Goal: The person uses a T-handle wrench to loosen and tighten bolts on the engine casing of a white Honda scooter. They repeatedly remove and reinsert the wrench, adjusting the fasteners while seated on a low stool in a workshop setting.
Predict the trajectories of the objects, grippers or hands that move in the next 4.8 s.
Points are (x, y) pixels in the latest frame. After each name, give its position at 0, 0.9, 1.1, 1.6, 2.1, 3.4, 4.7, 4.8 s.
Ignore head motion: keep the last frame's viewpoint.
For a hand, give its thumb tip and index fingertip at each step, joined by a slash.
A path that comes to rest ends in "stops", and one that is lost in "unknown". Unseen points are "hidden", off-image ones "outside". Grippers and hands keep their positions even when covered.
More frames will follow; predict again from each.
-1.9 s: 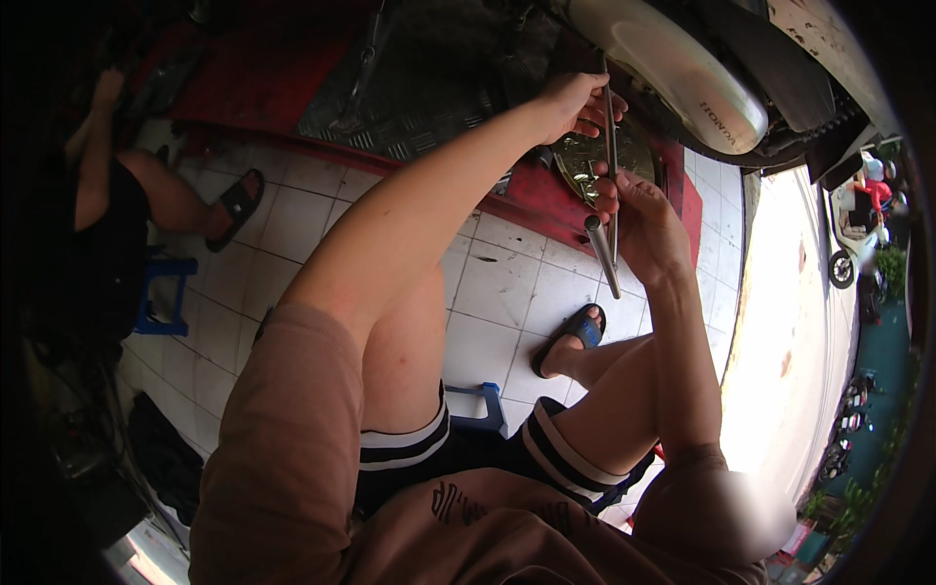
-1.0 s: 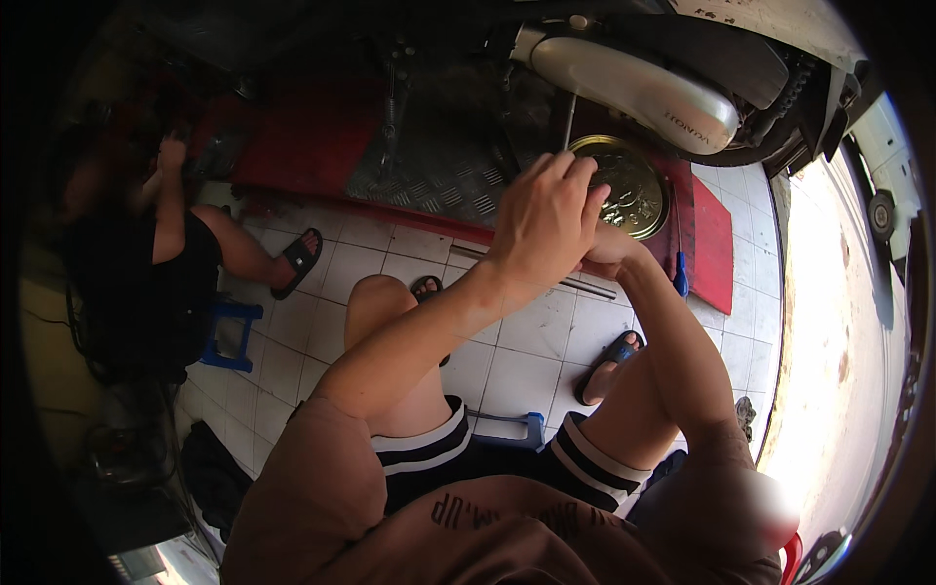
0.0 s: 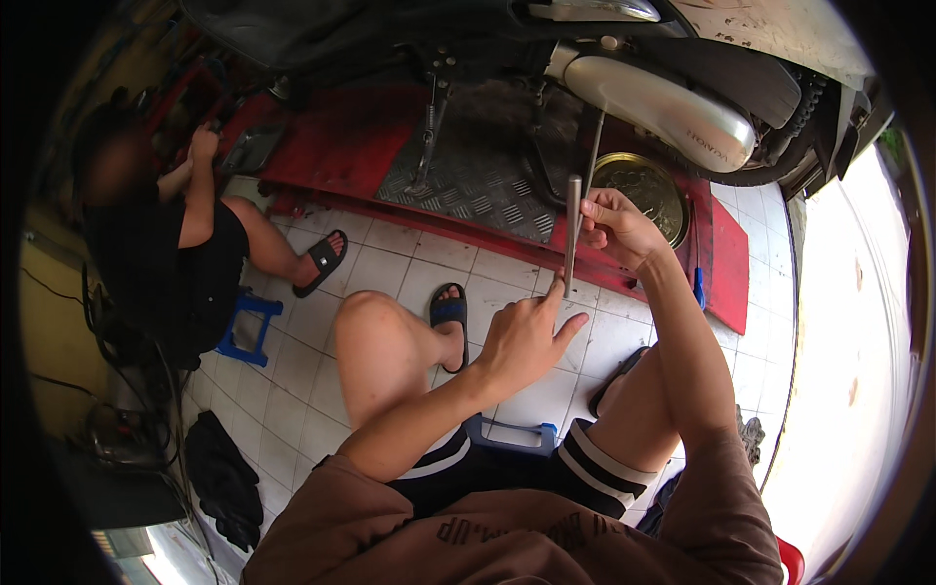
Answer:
left hand: (579, 314)/(573, 257) (559, 306)/(536, 241) (573, 319)/(570, 255) (574, 251)/(570, 229) (572, 306)/(559, 266) (589, 297)/(549, 248) (577, 260)/(572, 224) (578, 261)/(570, 224)
right hand: (578, 202)/(572, 211) (573, 192)/(569, 197) (578, 194)/(574, 199) (572, 195)/(569, 205) (576, 219)/(570, 231) (582, 197)/(575, 205) (568, 203)/(574, 219) (571, 204)/(576, 220)

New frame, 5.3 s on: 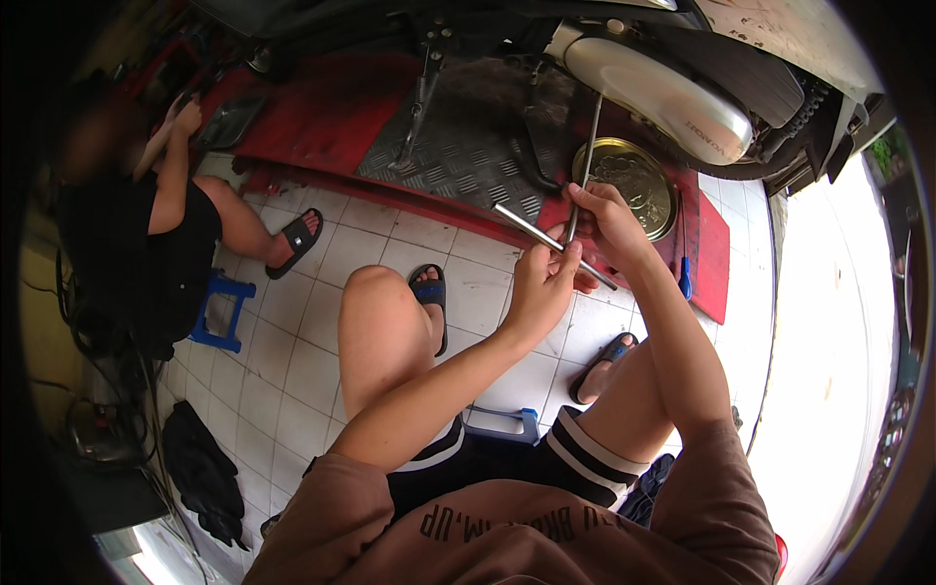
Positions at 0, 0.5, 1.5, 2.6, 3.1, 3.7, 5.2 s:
steel T-handle socket wrench: (584, 173) (585, 170) (582, 172) (698, 226) (683, 247) (644, 195) (581, 179)
small steel bolt: hidden hidden hidden hidden hidden (556, 136) (499, 134)
left hand: (575, 241)/(585, 234) (569, 228)/(589, 232) (560, 223)/(586, 231) (580, 196)/(573, 189) (575, 187)/(575, 184) (550, 133)/(560, 137) (502, 133)/(505, 135)
right hand: (571, 185)/(573, 205) (573, 185)/(580, 208) (585, 180)/(571, 197) (693, 247)/(701, 266) (692, 264)/(699, 285) (675, 236)/(676, 244) (625, 210)/(628, 208)

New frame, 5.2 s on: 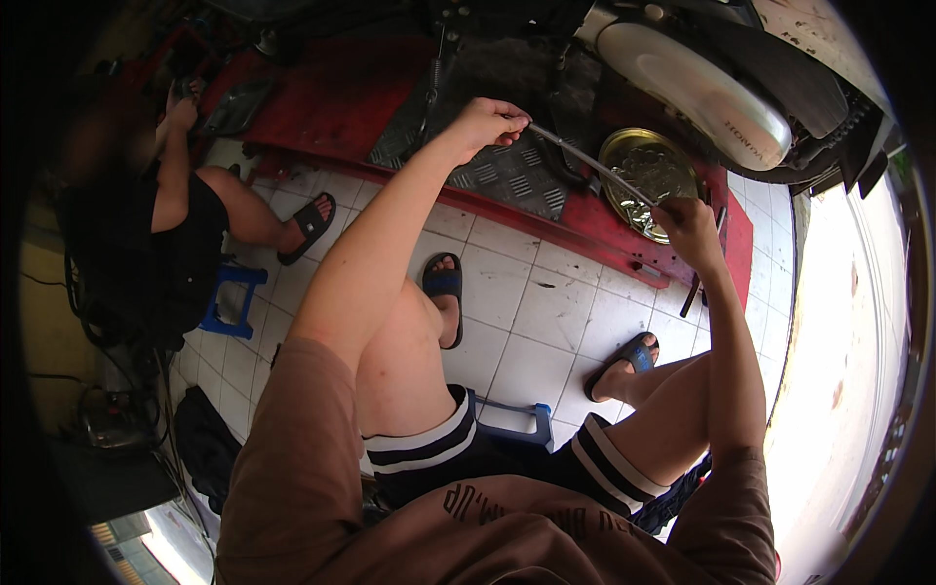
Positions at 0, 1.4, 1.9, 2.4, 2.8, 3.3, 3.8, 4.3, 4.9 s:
steel T-handle socket wrench: (611, 175) (599, 171) (595, 168) (595, 172) (592, 170) (599, 173) (575, 124) (560, 132) (545, 130)
left hand: (526, 121)/(529, 123) (601, 80)/(589, 49) (597, 75)/(586, 48) (599, 74)/(590, 48) (595, 75)/(585, 48) (602, 73)/(590, 46) (510, 138)/(518, 131) (574, 204)/(587, 165) (520, 277)/(499, 205)
right hand: (656, 211)/(659, 209) (591, 199)/(584, 211) (588, 198)/(583, 210) (587, 198)/(583, 211) (585, 195)/(581, 211) (588, 190)/(580, 204) (573, 134)/(557, 140) (551, 179)/(550, 189) (532, 152)/(522, 162)

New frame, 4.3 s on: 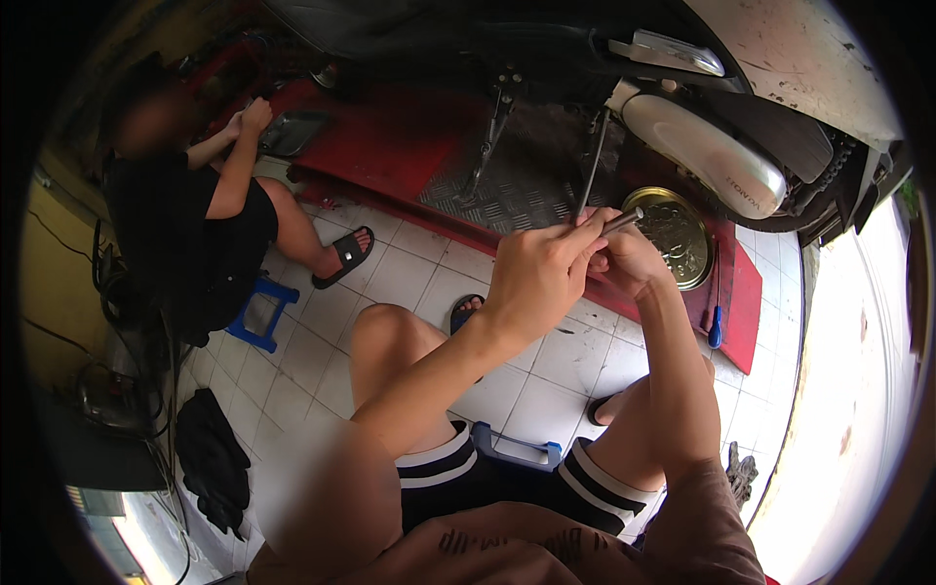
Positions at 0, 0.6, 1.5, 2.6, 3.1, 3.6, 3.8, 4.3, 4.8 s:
steel T-handle socket wrench: (588, 186) (576, 185) (581, 178) (584, 176) (586, 179) (578, 175) (582, 171) (591, 204) (621, 211)
left hand: (596, 241)/(608, 211) (551, 302)/(537, 242) (568, 309)/(545, 239) (567, 306)/(559, 240) (574, 300)/(566, 246) (557, 253)/(554, 216) (544, 233)/(569, 191) (588, 313)/(610, 266) (619, 351)/(634, 328)
right hand: (579, 224)/(578, 232) (565, 202)/(556, 210) (575, 188)/(563, 195) (578, 183)/(563, 189) (576, 185)/(562, 190) (576, 181)/(561, 186) (574, 183)/(565, 191) (576, 219)/(580, 248) (647, 249)/(652, 260)

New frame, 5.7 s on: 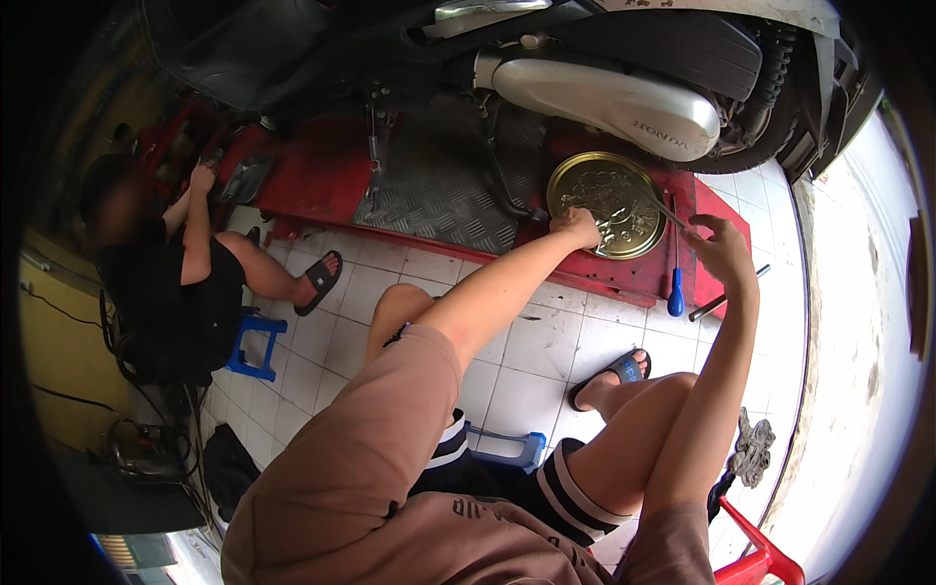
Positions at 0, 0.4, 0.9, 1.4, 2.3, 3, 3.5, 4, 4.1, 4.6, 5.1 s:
steel T-handle socket wrench: (673, 218) (598, 204) (531, 175) (566, 176) (542, 187) (526, 196) (522, 177) (474, 166) (465, 164) (408, 167) (419, 167)
small steel bolt: hidden (515, 156) (439, 131) (474, 107) (476, 77) (496, 63) hidden hidden hidden hidden hidden
left hand: (585, 233)/(577, 225) (522, 159)/(529, 162) (449, 130)/(457, 131) (483, 108)/(491, 106) (483, 82)/(493, 84) (499, 69)/(499, 69) (509, 67)/(506, 54) (431, 205)/(447, 211) (406, 255)/(423, 260) (445, 243)/(432, 194) (431, 280)/(394, 204)
right hand: (687, 230)/(692, 217) (650, 237)/(641, 220) (592, 216)/(586, 199) (614, 226)/(612, 204) (564, 235)/(554, 238) (528, 217)/(511, 219) (517, 176)/(498, 181) (478, 148)/(456, 149) (473, 141)/(451, 142) (412, 188)/(409, 197) (438, 158)/(428, 157)

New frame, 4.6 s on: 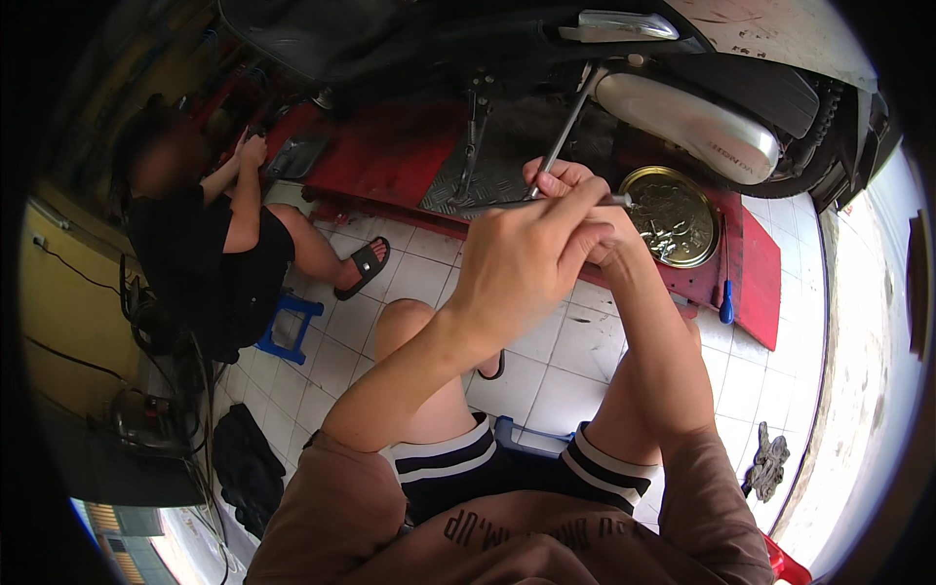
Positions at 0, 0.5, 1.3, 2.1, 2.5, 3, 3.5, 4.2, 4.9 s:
steel T-handle socket wrench: (553, 152) (558, 155) (565, 154) (559, 144) (564, 142) (565, 143) (556, 147) (587, 178) (734, 261)
left hand: (592, 228)/(589, 180) (562, 262)/(538, 184) (582, 250)/(562, 184) (561, 261)/(535, 191) (566, 245)/(537, 191) (582, 251)/(578, 211) (547, 185)/(557, 191) (552, 265)/(550, 310) (632, 234)/(626, 226)
right hand: (543, 173)/(535, 181) (570, 150)/(553, 147) (584, 141)/(568, 139) (567, 148)/(550, 152) (569, 143)/(551, 144) (568, 147)/(550, 147) (563, 144)/(546, 152) (577, 186)/(576, 215) (755, 293)/(762, 304)

